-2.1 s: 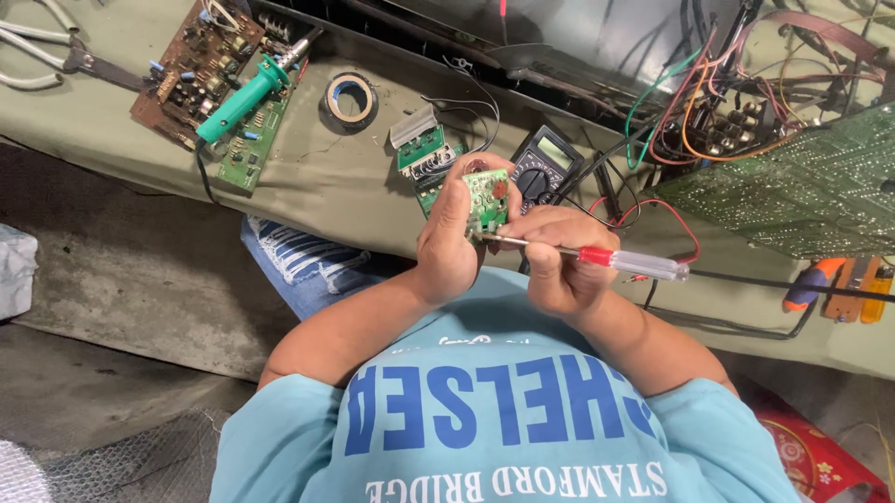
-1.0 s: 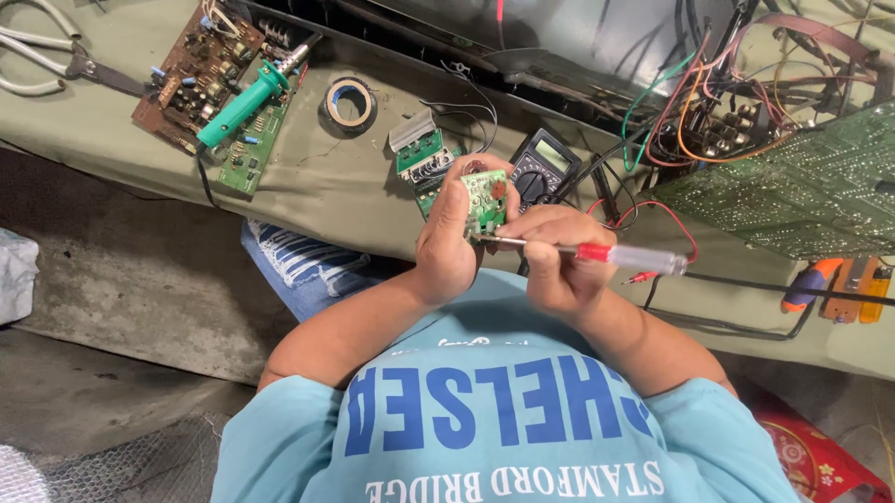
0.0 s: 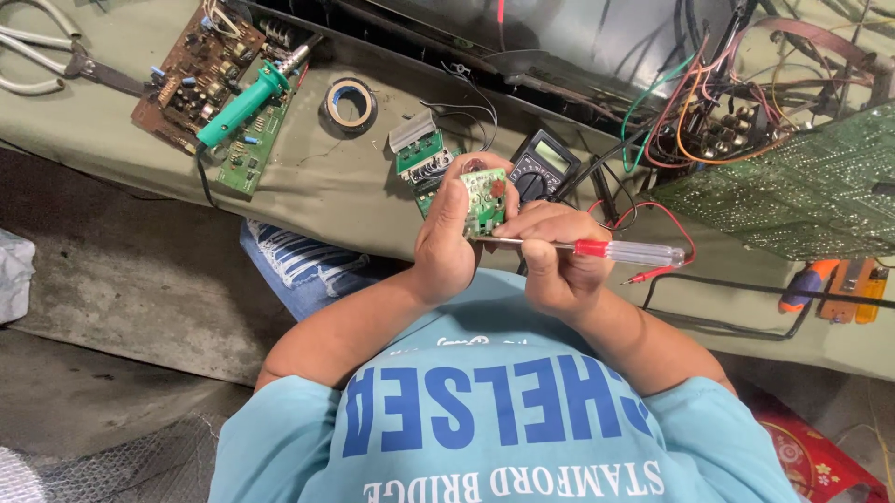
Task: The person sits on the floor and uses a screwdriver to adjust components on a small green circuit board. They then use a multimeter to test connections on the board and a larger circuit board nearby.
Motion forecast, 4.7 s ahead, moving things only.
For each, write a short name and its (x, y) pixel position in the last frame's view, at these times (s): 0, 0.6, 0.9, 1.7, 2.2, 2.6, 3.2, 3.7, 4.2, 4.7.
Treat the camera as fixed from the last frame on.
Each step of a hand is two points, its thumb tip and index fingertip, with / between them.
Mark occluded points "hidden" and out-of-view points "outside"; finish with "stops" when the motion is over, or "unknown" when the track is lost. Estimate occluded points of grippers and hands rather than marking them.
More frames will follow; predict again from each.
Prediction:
screwdriver with clear and red handle: (585, 247) (592, 245) (591, 248) (592, 253) (601, 215) (592, 213) (585, 213) (584, 217) stops
left hand: (454, 182)/(505, 164) (457, 184)/(505, 167) (456, 185)/(506, 167) (458, 185)/(508, 170) (466, 189)/(511, 177) (472, 187)/(512, 167) (472, 184)/(508, 171) (471, 184)/(508, 171) (472, 187)/(508, 176) (475, 190)/(511, 179)
right hand: (529, 244)/(529, 243) (538, 243)/(539, 243) (538, 243)/(539, 244) (537, 246)/(538, 247) (545, 220)/(541, 229) (537, 219)/(534, 225) (529, 219)/(525, 228) (531, 223)/(527, 232) stops

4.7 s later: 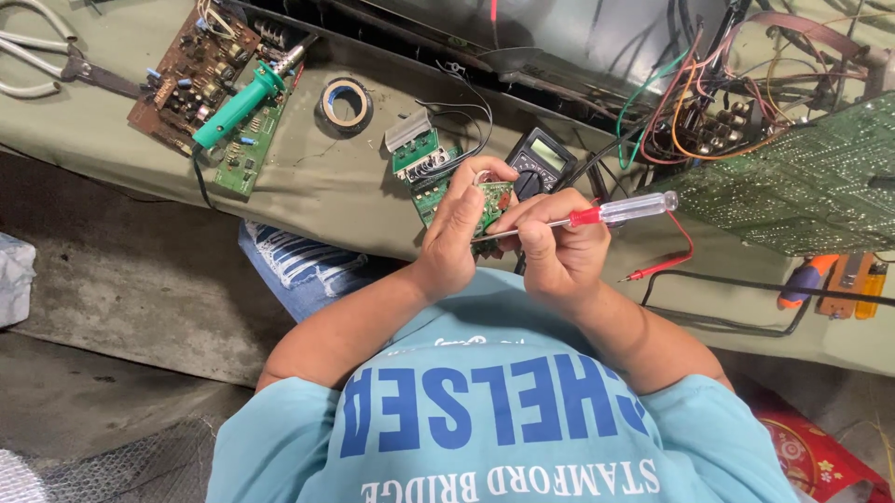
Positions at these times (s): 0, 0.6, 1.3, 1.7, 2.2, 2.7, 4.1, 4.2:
screwdriver with clear and red handle: (580, 217) (580, 224) (593, 222) (595, 219) (658, 201) (620, 232) (569, 274) (573, 272)
small circuit board with round white component: (491, 210) (492, 211) (485, 210) (485, 208) (453, 198) (462, 198) (472, 211) (472, 209)
left hand: (470, 188)/(506, 177) (472, 184)/(509, 176) (467, 175)/(514, 165) (466, 175)/(514, 163) (439, 167)/(478, 152) (485, 205)/(467, 166) (458, 207)/(475, 171) (457, 208)/(473, 172)
right hand: (530, 226)/(526, 233) (527, 228)/(527, 236) (537, 220)/(534, 231) (542, 219)/(538, 231) (611, 202)/(602, 212) (584, 214)/(580, 212) (535, 253)/(525, 244) (534, 252)/(525, 243)

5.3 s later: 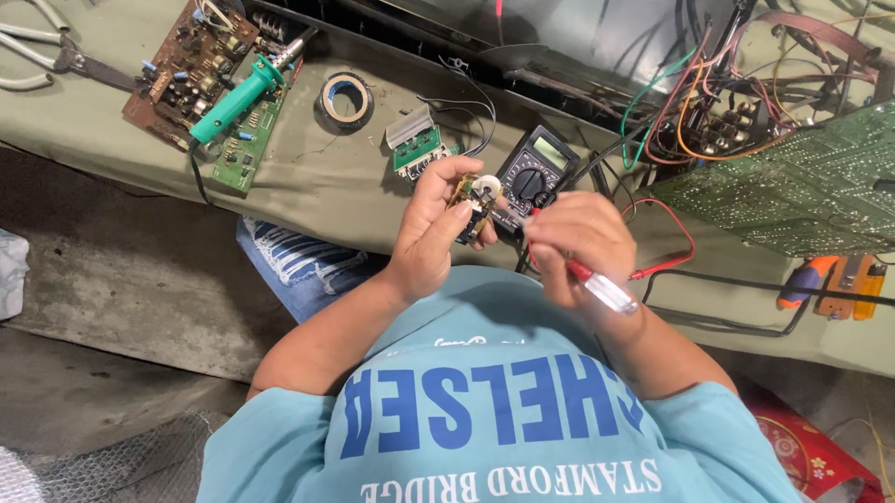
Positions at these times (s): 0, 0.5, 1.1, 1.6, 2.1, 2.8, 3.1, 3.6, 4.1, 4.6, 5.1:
screwdriver with clear and red handle: (573, 267) (572, 267) (585, 256) (605, 266) (602, 286) (553, 242) (493, 229) (489, 218) (488, 230) (499, 229) (509, 233)
small circuit board with round white component: (474, 207) (476, 204) (470, 203) (418, 165) (508, 163) (458, 154) stops
green circuit board with grey terminal blocks: (421, 168) (421, 168) (421, 168) (421, 168) (421, 168) (421, 168) (421, 168) (421, 168) (421, 168) (421, 168) (428, 188)
left hand: (465, 206)/(478, 169) (466, 207)/(477, 167) (467, 211)/(474, 168) (421, 180)/(420, 138) (496, 185)/(517, 150) (469, 249)/(420, 173) (475, 234)/(420, 162) (459, 235)/(422, 161) (456, 231)/(425, 162) (458, 227)/(424, 161) (463, 224)/(421, 169)
right hand: (534, 250)/(524, 235) (533, 248)/(524, 236) (544, 239)/(532, 222) (583, 249)/(577, 226) (574, 273)/(594, 248) (534, 233)/(522, 210) (471, 232)/(474, 225) (469, 214)/(468, 210) (472, 223)/(468, 222) (481, 224)/(474, 222) (489, 224)/(486, 229)

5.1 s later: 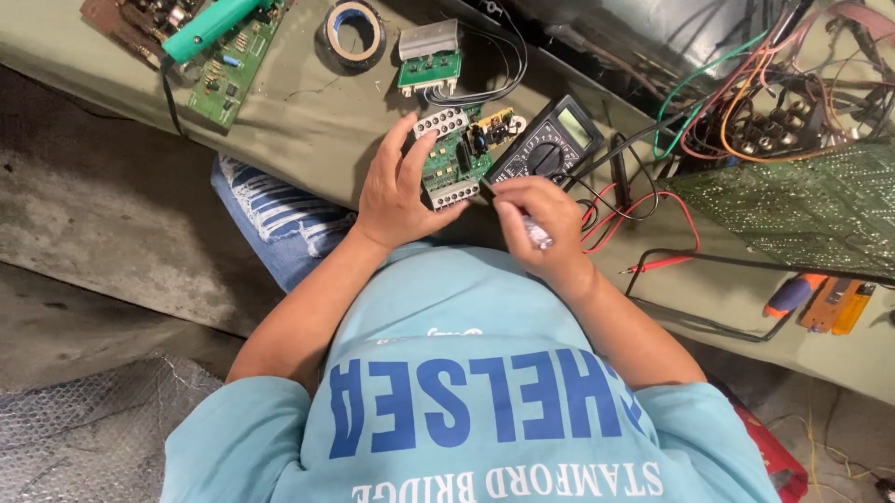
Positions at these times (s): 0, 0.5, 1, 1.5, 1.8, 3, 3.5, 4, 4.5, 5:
screwdriver with clear and red handle: (520, 214) (565, 198) (565, 193) (574, 192) (558, 195) (521, 226) (513, 225) (505, 218) stops
green circuit board with grey terminal blocks: (450, 158) (433, 159) (427, 167) (454, 167) (471, 180) (442, 171) (445, 169) (446, 165) (446, 156) (446, 154)
left hand: (469, 197)/(433, 130) (441, 188)/(379, 116) (360, 164)/(399, 126) (428, 205)/(430, 164) (476, 226)/(445, 176) (455, 213)/(429, 150) (456, 207)/(430, 155) (456, 207)/(424, 179) (452, 210)/(422, 183) (451, 210)/(419, 185)
right hand: (501, 202)/(496, 207) (557, 195)/(546, 199) (549, 193)/(556, 183) (561, 186)/(553, 178) (561, 198)/(542, 183) (507, 222)/(497, 222) (492, 224)/(486, 220) (482, 222)/(482, 212) (481, 217)/(481, 215) (484, 214)/(484, 216)

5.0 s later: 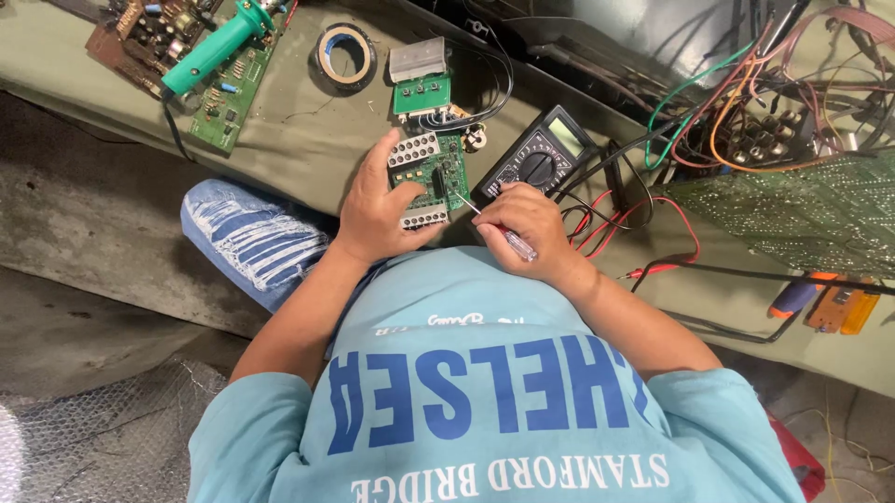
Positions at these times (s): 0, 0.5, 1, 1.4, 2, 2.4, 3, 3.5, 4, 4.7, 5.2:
green circuit board with grey terminal blocks: (427, 179) (427, 180) (430, 184) (431, 184) (432, 182) (433, 184) (433, 183) (432, 183) (433, 183) (430, 181) (447, 189)
left hand: (446, 221)/(414, 197) (446, 222)/(417, 194) (449, 229)/(422, 192) (450, 228)/(422, 191) (449, 230)/(419, 200) (449, 230)/(419, 201) (449, 229)/(419, 200) (450, 229)/(420, 199) (450, 230)/(423, 194) (438, 239)/(399, 139) (459, 229)/(426, 160)
right hand: (476, 226)/(477, 228) (478, 223)/(477, 228) (486, 215)/(497, 221) (482, 212)/(495, 217) (484, 211)/(496, 220) (485, 210)/(496, 219) (486, 210)/(500, 220) (486, 208)/(498, 219) (485, 213)/(498, 224) (475, 220)/(488, 222) (483, 224)/(494, 221)

